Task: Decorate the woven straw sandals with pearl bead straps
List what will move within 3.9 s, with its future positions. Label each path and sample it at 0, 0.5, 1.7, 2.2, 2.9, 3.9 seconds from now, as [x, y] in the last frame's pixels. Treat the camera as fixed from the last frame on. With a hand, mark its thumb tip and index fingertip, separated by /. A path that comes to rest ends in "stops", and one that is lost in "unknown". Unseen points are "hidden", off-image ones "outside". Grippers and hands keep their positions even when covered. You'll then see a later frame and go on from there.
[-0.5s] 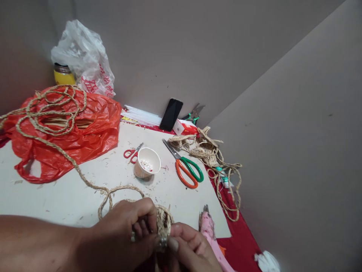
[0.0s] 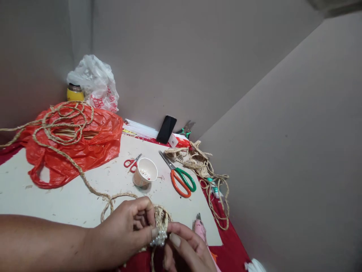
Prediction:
woven straw sandal with pearl strap: [159, 227] [153, 228] [171, 220] [172, 190] [129, 132] [120, 139]
left hand: [161, 233]/[152, 228] [164, 215]/[147, 203] [190, 207]/[192, 195] [198, 187]/[196, 175] [138, 126]/[135, 125] [124, 130]/[126, 130]

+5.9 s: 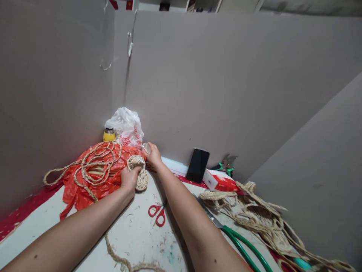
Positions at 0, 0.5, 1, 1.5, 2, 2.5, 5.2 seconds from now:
woven straw sandal with pearl strap: hidden [142, 174] [150, 173] [195, 256] outside outside outside
right hand: [144, 147]/[146, 143] [144, 151]/[145, 145] [171, 158]/[171, 154] [214, 239]/[212, 222] outside outside unknown

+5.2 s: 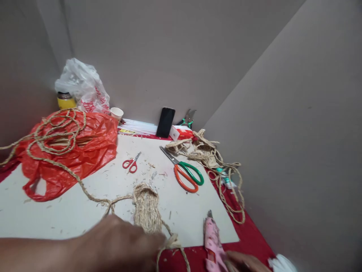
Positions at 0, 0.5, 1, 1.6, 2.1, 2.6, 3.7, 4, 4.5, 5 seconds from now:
woven straw sandal with pearl strap: [147, 212] [145, 217] [145, 200] [139, 153] [131, 148] [140, 158] [138, 165] [137, 166] [139, 163] [137, 160]
pink hot glue gun: [213, 246] [213, 246] [213, 207] [208, 181] [202, 180] stops
left hand: [149, 256]/[150, 254] [133, 219]/[131, 213] [139, 198]/[132, 193] [128, 158]/[124, 160] [119, 155]/[116, 156] [131, 163]/[129, 159] [136, 168]/[136, 174] [136, 167]/[136, 174] [138, 174]/[140, 176] [135, 169]/[136, 174]

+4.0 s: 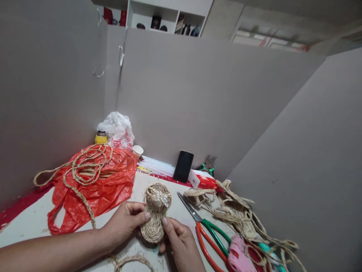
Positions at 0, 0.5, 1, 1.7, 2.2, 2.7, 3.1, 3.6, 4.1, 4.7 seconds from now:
woven straw sandal with pearl strap: [156, 212] [159, 209] [157, 204] [156, 199] [157, 199] [158, 199] [181, 192] [170, 196] [161, 207] [161, 210]
long braided straw rope: [122, 262] [122, 262] [122, 262] [122, 262] [122, 262] [122, 262] [122, 262] [154, 268] [140, 209] [144, 217]
left hand: [154, 214]/[153, 222] [156, 224]/[157, 227] [154, 217]/[153, 223] [154, 219]/[153, 217] [155, 218]/[155, 216] [155, 220]/[156, 217] [145, 196]/[147, 194] [152, 260]/[152, 271] [149, 203]/[147, 202] [147, 253]/[141, 250]
right hand: [163, 217]/[156, 236] [166, 216]/[158, 229] [158, 219]/[153, 229] [157, 221]/[154, 231] [162, 215]/[157, 225] [164, 213]/[157, 223] [181, 207]/[181, 214] [175, 206]/[174, 213] [165, 211]/[168, 224] [160, 241]/[152, 240]

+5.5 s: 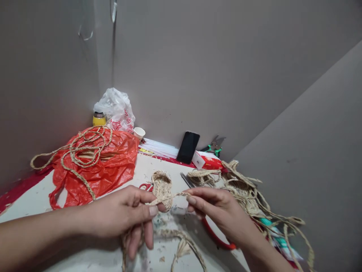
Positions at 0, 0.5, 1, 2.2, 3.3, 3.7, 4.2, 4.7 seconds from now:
long braided straw rope: [164, 199] [151, 187] [149, 188] [156, 201] [159, 205] [157, 200] [159, 201] [159, 204]
left hand: [162, 208]/[166, 223] [151, 184]/[144, 201] [159, 183]/[143, 195] [147, 195]/[147, 201] [156, 200]/[158, 206] [152, 193]/[156, 197] [154, 194]/[155, 204] [153, 201]/[157, 205]
right hand: [186, 197]/[183, 201] [179, 197]/[179, 205] [175, 199]/[171, 202] [176, 203]/[171, 209] stops

